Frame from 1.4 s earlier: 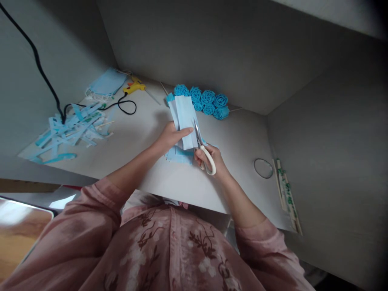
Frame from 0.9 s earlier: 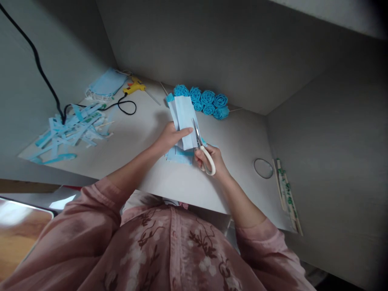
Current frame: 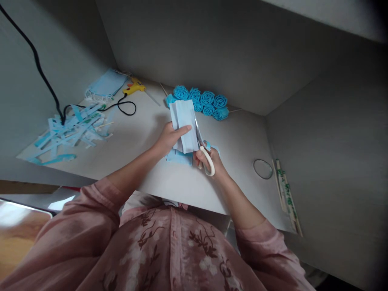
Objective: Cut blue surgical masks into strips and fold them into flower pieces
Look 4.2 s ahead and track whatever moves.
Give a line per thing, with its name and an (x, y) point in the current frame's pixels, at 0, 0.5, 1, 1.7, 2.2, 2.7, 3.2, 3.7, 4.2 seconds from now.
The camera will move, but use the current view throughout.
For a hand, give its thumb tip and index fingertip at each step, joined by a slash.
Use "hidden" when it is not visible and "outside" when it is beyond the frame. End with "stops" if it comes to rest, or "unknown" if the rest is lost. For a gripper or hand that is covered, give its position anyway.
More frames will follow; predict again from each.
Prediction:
pleated blue surgical mask: (184, 126) (185, 127) (186, 128) (186, 128) (182, 129) (186, 134) (185, 135) (184, 134) (186, 140)

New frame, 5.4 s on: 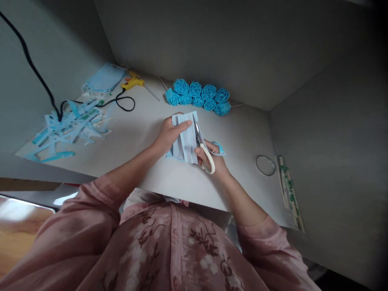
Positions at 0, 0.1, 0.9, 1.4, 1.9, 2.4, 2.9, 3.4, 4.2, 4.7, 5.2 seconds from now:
white-handled scissors: (202, 145) (203, 146) (201, 146) (202, 145) (203, 145) (204, 144) (227, 144) (248, 153) (277, 151) (269, 152) (244, 151)
pleated blue surgical mask: (186, 138) (186, 138) (185, 140) (187, 144) (187, 143) (186, 144) (178, 163) stops
thin blue mask strip: hidden hidden (213, 143) (213, 143) (213, 143) (213, 143) (213, 143) (213, 152) (213, 162) (133, 75) (120, 107)
left hand: (192, 121)/(183, 125) (192, 122)/(184, 125) (191, 121)/(184, 125) (195, 126)/(186, 129) (195, 126)/(186, 129) (195, 126)/(186, 129) (199, 138)/(207, 117) (216, 138)/(215, 139) (199, 150)/(198, 153) (85, 41)/(95, 51) (68, 105)/(73, 95)
right hand: (193, 150)/(199, 155) (193, 150)/(199, 155) (193, 149)/(189, 147) (195, 148)/(190, 144) (193, 147)/(191, 147) (195, 145)/(192, 142) (234, 141)/(202, 137) (254, 138)/(206, 139) (277, 138)/(247, 132) (258, 149)/(252, 139) (241, 156)/(244, 145)

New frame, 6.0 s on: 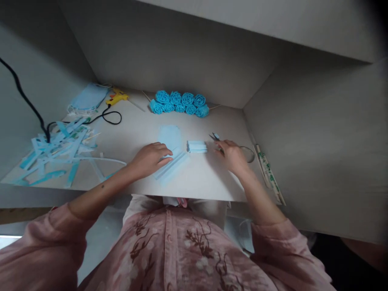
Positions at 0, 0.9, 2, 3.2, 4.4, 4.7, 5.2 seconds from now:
white-handled scissors: hidden (219, 156) (230, 149) stops
pleated blue surgical mask: (172, 165) (172, 165) (172, 165) (175, 121) (184, 139) stops
thin blue mask strip: (92, 162) (92, 162) (88, 144) (98, 149) stops
left hand: (171, 159)/(171, 157) (202, 142)/(201, 142) (91, 145)/(93, 142) (173, 150)/(176, 148) (176, 125)/(175, 134) (177, 126)/(173, 136) (174, 125)/(169, 138)

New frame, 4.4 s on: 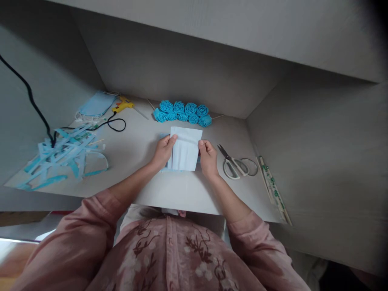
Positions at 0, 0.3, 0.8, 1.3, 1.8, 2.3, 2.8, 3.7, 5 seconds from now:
left hand: (178, 135)/(176, 143) (178, 136)/(174, 146) (176, 135)/(170, 147) (175, 134)/(169, 146) (184, 141)/(183, 141) (182, 141)/(181, 135) (174, 138)/(178, 140) (177, 135)/(175, 124) (186, 144)/(183, 148)
right hand: (200, 141)/(197, 148) (199, 142)/(197, 151) (198, 142)/(192, 152) (202, 141)/(202, 152) (204, 139)/(204, 151) (199, 141)/(199, 142) (203, 140)/(200, 140) (201, 140)/(204, 131) (191, 147)/(191, 148)

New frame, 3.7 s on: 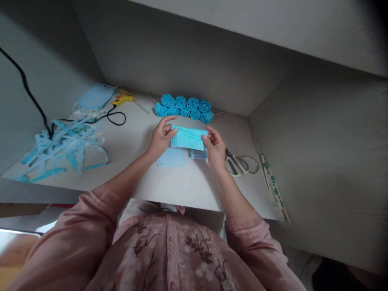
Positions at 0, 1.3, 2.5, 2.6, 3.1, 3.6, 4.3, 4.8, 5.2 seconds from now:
pleated blue surgical mask: (189, 138) (184, 147) (195, 142) (195, 142) (199, 144) (191, 150) (186, 139) (179, 137) (185, 148)
left hand: (179, 130)/(177, 119) (187, 140)/(184, 144) (187, 140)/(184, 141) (187, 140)/(183, 140) (189, 141)/(186, 142) (188, 140)/(191, 143) (186, 136)/(185, 140) (180, 130)/(180, 131) (189, 142)/(186, 146)
right hand: (203, 136)/(206, 127) (192, 143)/(192, 144) (207, 134)/(207, 135) (208, 134)/(207, 136) (212, 132)/(211, 136) (199, 140)/(199, 142) (193, 143)/(192, 148) (188, 145)/(190, 149) (194, 142)/(193, 137)

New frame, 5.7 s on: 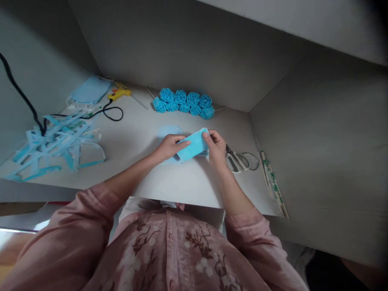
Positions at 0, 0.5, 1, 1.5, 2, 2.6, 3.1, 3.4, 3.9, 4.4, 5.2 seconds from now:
pleated blue surgical mask: (192, 145) (195, 139) (196, 140) (187, 149) (197, 135) (196, 134) (196, 135) (197, 140) (189, 148) (187, 138) (187, 148)
left hand: (191, 142)/(187, 147) (188, 135)/(182, 139) (188, 137)/(183, 140) (191, 144)/(188, 145) (187, 135)/(182, 136) (186, 132)/(182, 136) (186, 133)/(182, 135) (188, 137)/(185, 139) (191, 143)/(187, 147) (190, 137)/(183, 140) (176, 121)/(188, 124)
right hand: (202, 134)/(201, 137) (209, 130)/(207, 134) (209, 130)/(209, 134) (192, 140)/(195, 143) (213, 129)/(212, 132) (210, 130)/(209, 129) (211, 129)/(209, 132) (213, 130)/(209, 132) (201, 136)/(198, 137) (191, 140)/(188, 139) (202, 137)/(200, 131)

